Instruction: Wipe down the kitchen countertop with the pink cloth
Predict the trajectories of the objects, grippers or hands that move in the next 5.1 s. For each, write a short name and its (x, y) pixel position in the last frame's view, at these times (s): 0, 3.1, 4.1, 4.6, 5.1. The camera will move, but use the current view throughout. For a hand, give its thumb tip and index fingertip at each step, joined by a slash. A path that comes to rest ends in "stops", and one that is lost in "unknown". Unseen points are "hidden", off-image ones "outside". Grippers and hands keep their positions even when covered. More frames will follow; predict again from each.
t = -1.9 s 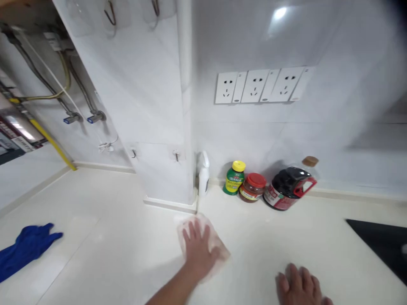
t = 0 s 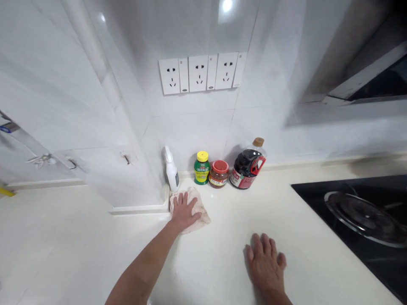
pink cloth: (189, 210) (311, 230) (395, 272) (279, 258) outside
right hand: (252, 249)/(256, 238) (308, 228)/(299, 219) (389, 274)/(385, 263) (273, 271)/(265, 249) outside

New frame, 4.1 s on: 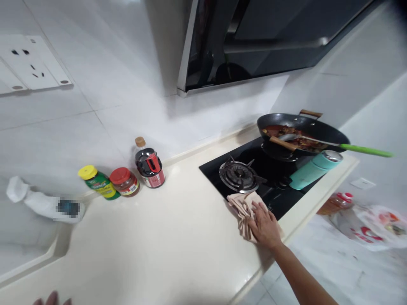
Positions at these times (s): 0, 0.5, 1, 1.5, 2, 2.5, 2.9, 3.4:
pink cloth: (251, 215) (180, 252) (256, 232) (193, 270) (219, 217) (180, 245) (202, 249) outside
right hand: (247, 219)/(247, 211) (173, 270)/(170, 249) (263, 239)/(263, 231) (191, 303)/(189, 280) (213, 222)/(216, 209) (205, 247)/(198, 233) (232, 247)/(226, 232) (230, 248)/(227, 232)

